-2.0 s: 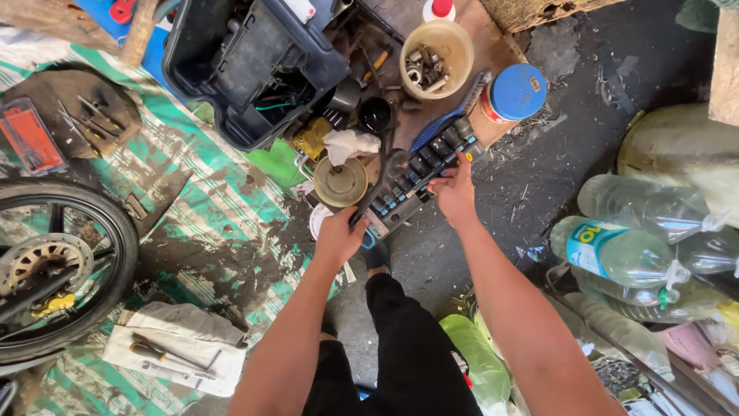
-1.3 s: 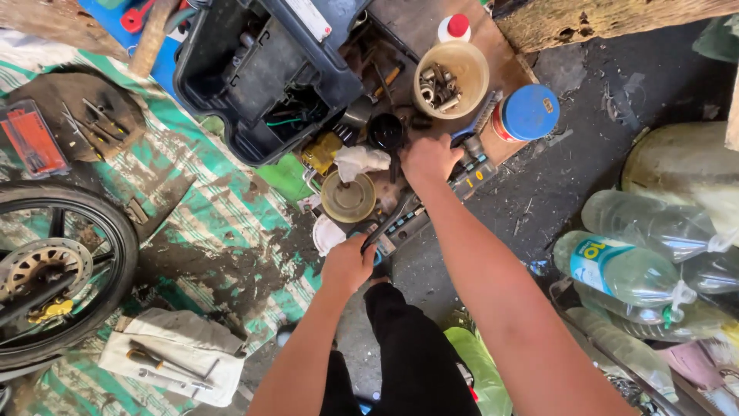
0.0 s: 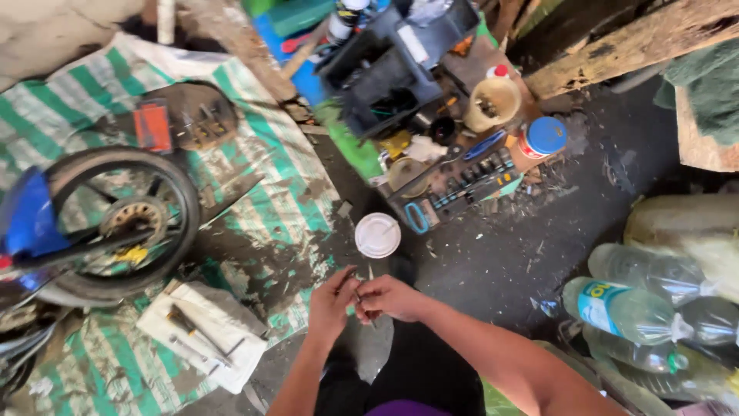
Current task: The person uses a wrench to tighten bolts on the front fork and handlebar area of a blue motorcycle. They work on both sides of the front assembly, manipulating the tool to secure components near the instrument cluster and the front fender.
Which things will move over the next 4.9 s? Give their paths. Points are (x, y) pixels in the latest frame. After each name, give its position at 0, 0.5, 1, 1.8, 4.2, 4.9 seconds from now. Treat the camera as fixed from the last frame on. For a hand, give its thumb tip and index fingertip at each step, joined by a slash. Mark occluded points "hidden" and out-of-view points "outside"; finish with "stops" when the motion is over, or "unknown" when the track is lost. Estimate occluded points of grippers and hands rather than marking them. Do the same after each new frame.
small metal hex wrench: (357, 296) outside outside outside outside outside
left hand: (353, 280)/(354, 267) outside outside outside outside outside
right hand: (360, 307)/(354, 307) outside outside outside outside outside

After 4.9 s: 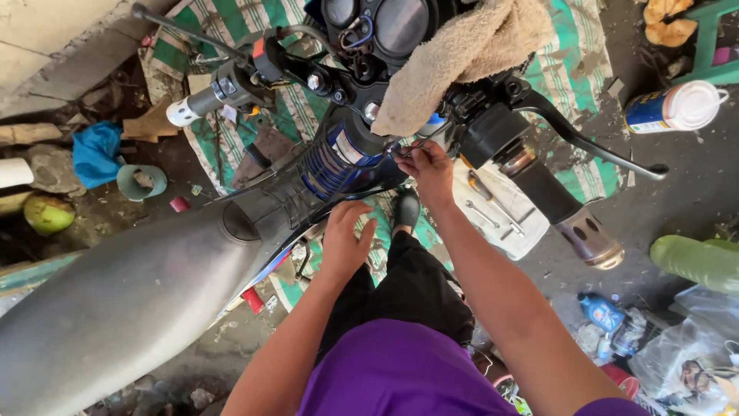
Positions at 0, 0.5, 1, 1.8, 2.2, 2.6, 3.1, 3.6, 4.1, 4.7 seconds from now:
small metal hex wrench: (405, 151) (403, 155) (399, 158) (398, 162) (397, 163) (402, 165) (413, 181) (418, 181) (423, 178) (423, 185)
left hand: (373, 219)/(371, 208) (376, 215)/(377, 208) (409, 188)/(408, 176) (414, 165)/(412, 159) (365, 194)/(366, 197) (382, 191)/(374, 185) (405, 162)/(402, 162) (411, 159)/(402, 160) (408, 156)/(405, 158) (403, 157)/(404, 154)
right hand: (416, 149)/(413, 145) (414, 151)/(413, 149) (404, 154)/(411, 149) (400, 165)/(402, 145) (394, 169)/(396, 164) (398, 166)/(404, 163) (425, 182)/(418, 186) (428, 187)/(420, 183) (430, 183)/(417, 183) (439, 201)/(418, 191)

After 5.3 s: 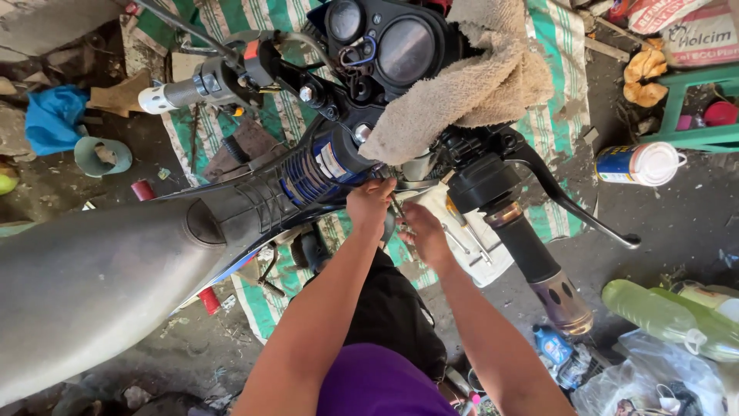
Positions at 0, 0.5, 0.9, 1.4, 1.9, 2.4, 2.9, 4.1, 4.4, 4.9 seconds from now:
right hand: (411, 210)/(398, 214) (408, 216)/(412, 217) (397, 228)/(401, 225) (405, 214)/(394, 222) (419, 219)/(406, 214) (393, 224)/(401, 212) (405, 221)/(404, 214) (394, 210)/(393, 207) (389, 208)/(384, 204) (392, 205)/(387, 197)

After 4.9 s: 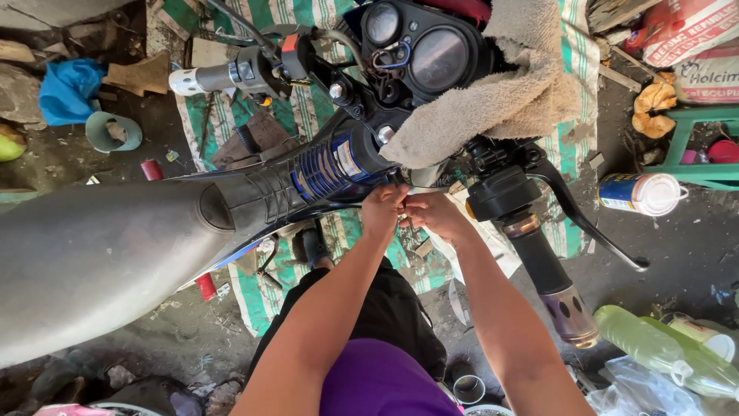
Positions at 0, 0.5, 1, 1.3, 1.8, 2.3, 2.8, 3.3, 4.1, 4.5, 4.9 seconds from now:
small metal hex wrench: (403, 207) (402, 206) (401, 205) (402, 203) (402, 198) (401, 197) (401, 197) (389, 246) (298, 235) (287, 212) (289, 209)
left hand: (406, 184)/(399, 185) (403, 187)/(398, 182) (405, 184)/(398, 183) (399, 183)/(403, 184) (395, 168)/(402, 173) (393, 171)/(403, 174) (396, 175)/(402, 180) (384, 213)/(387, 218) (269, 212)/(277, 219) (269, 223)/(263, 210) (276, 211)/(279, 208)
right hand: (405, 210)/(401, 202) (400, 212)/(404, 201) (399, 213)/(405, 202) (401, 211)/(400, 205) (396, 211)/(403, 204) (399, 210)/(403, 202) (398, 209)/(403, 202) (381, 247)/(385, 246) (295, 220)/(302, 216) (287, 198)/(290, 198) (291, 198)/(293, 199)

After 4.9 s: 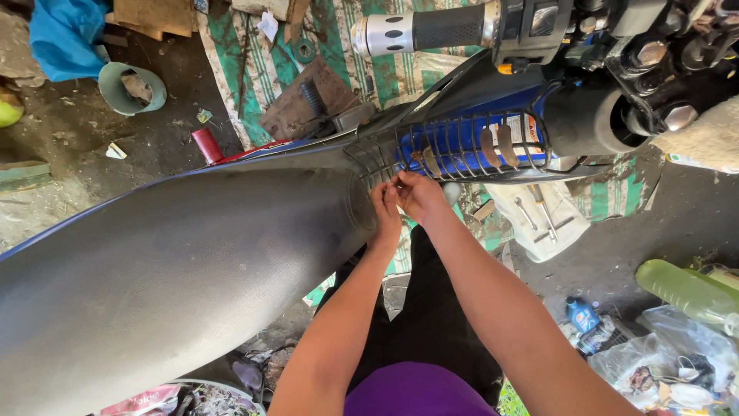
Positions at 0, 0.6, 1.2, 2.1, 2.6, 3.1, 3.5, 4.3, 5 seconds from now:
left hand: (389, 189)/(390, 185) (391, 193)/(393, 189) (396, 191)/(400, 182) (391, 178)/(393, 189) (392, 176)/(394, 194) (395, 175)/(393, 197) (378, 193)/(385, 209) (397, 166)/(398, 160) (403, 165)/(404, 156)
right hand: (399, 171)/(400, 172) (398, 174)/(400, 174) (400, 173)/(402, 174) (396, 167)/(398, 170) (403, 164)/(392, 166) (398, 159)/(392, 169) (395, 200)/(395, 189) (401, 204)/(394, 202) (406, 203)/(396, 203)

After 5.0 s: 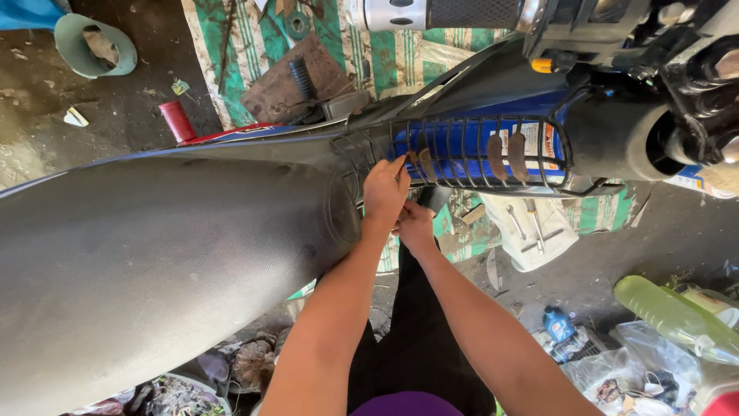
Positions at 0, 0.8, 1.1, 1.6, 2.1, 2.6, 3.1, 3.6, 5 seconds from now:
small metal hex wrench: hidden (411, 200) (420, 196) (409, 200) (412, 200) (415, 199) (418, 199) hidden (428, 184)
left hand: (402, 166)/(404, 156) (400, 163)/(402, 155) (403, 163)/(404, 154) (400, 165)/(403, 153) (396, 170)/(400, 161) (404, 170)/(407, 161) (404, 165)/(404, 158) (407, 168)/(404, 157) (401, 163)/(413, 171)
right hand: (401, 205)/(390, 205) (408, 204)/(403, 212) (423, 200)/(419, 208) (402, 205)/(396, 209) (387, 211)/(387, 217) (389, 208)/(388, 216) (414, 202)/(409, 211) (407, 202)/(403, 206) (441, 188)/(439, 197)

